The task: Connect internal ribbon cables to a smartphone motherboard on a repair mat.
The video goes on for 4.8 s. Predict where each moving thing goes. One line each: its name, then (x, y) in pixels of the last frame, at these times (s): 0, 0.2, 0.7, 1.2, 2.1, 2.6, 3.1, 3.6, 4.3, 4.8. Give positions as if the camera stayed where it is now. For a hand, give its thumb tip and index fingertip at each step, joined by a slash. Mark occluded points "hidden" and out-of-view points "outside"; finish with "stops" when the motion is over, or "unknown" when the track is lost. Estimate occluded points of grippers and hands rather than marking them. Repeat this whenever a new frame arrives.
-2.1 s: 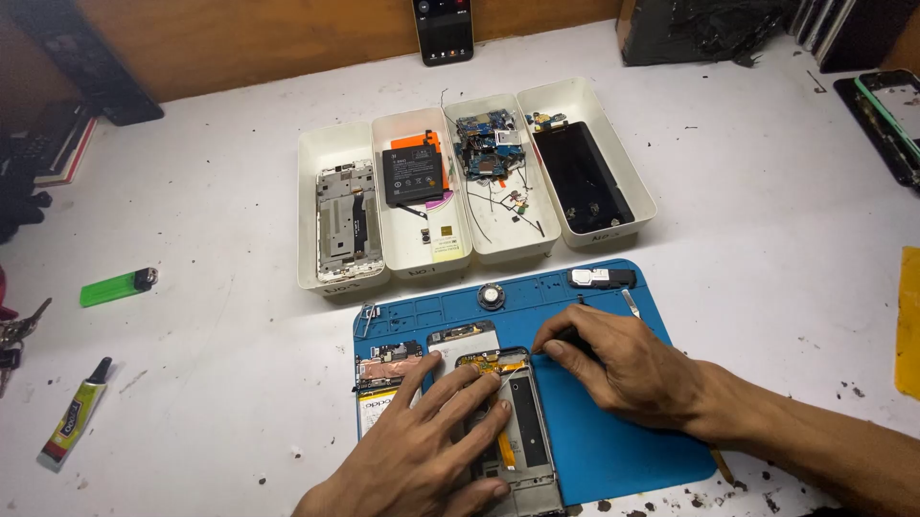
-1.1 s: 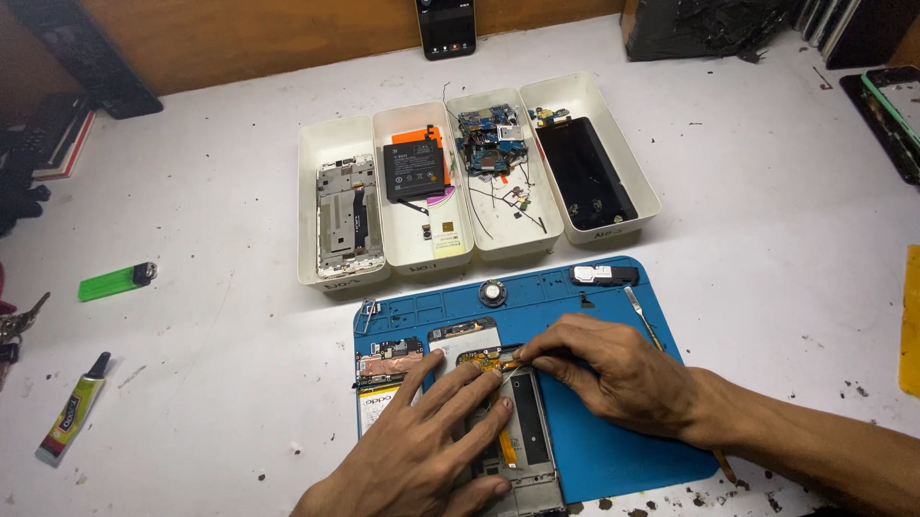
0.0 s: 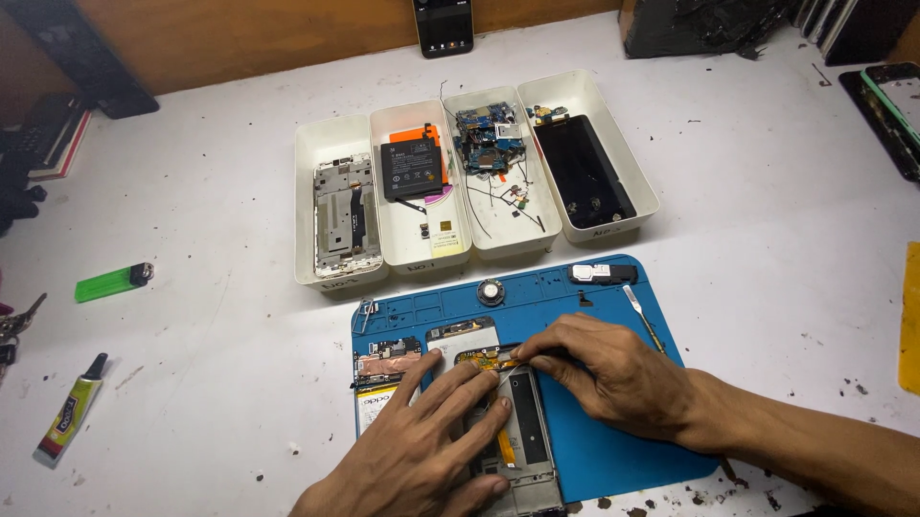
left hand: (503, 483)/(509, 407) (506, 481)/(508, 410) (509, 480)/(508, 407) (509, 482)/(508, 408) (509, 479)/(504, 411) (482, 458)/(488, 383) (487, 442)/(482, 358) (489, 434)/(497, 391) stops

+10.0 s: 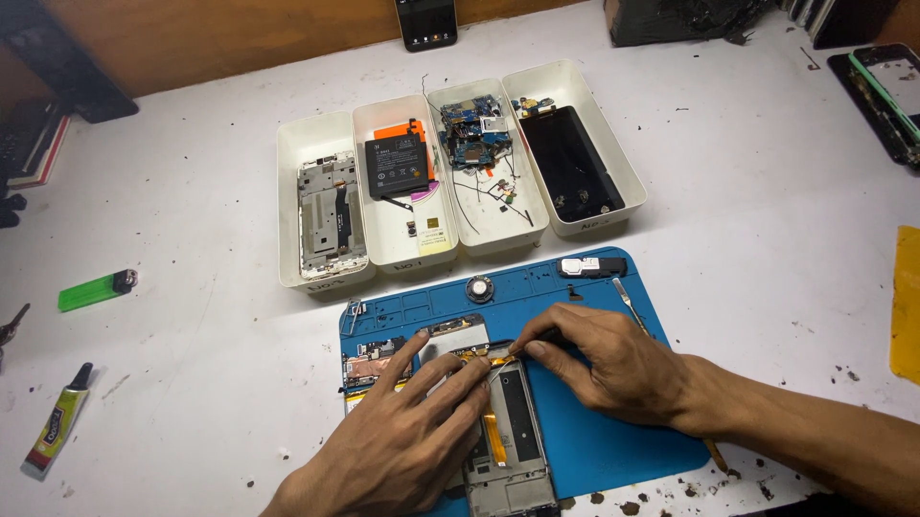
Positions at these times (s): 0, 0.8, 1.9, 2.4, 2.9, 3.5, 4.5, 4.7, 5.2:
left hand: (477, 437)/(489, 391) (480, 430)/(486, 392) (481, 434)/(489, 391) (482, 430)/(487, 390) (480, 430)/(487, 390) (480, 433)/(487, 390) (478, 427)/(484, 390) (478, 428)/(484, 390) (471, 419)/(465, 359)
right hand: (531, 354)/(519, 342) (531, 353)/(519, 341) (528, 357)/(513, 346) (526, 359)/(514, 347) (529, 356)/(514, 345) (529, 357)/(515, 346) (537, 352)/(524, 342) (536, 351)/(526, 344) (532, 349)/(508, 325)

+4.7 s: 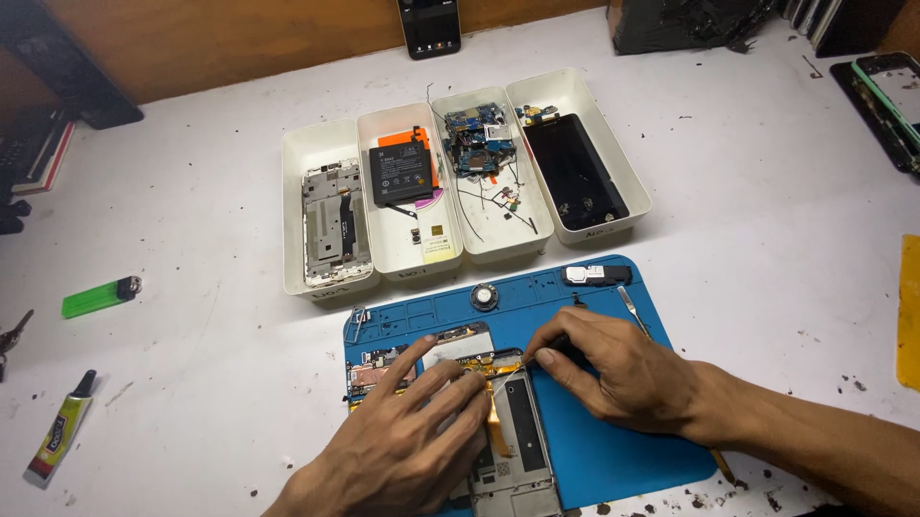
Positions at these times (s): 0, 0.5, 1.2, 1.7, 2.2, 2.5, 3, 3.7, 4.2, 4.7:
left hand: (483, 438)/(488, 399) (476, 429)/(469, 368) (477, 426)/(472, 363) (476, 426)/(472, 366) (475, 429)/(466, 366) (475, 427)/(469, 362) (474, 423)/(466, 368) stops
right hand: (541, 361)/(531, 352) (537, 359)/(513, 334) (519, 366)/(493, 353) (516, 365)/(494, 351) (492, 360)/(483, 351) (489, 364)/(482, 355) (490, 360)/(482, 352) (485, 371)/(483, 360) (492, 355)/(484, 348) (487, 363)/(481, 350)

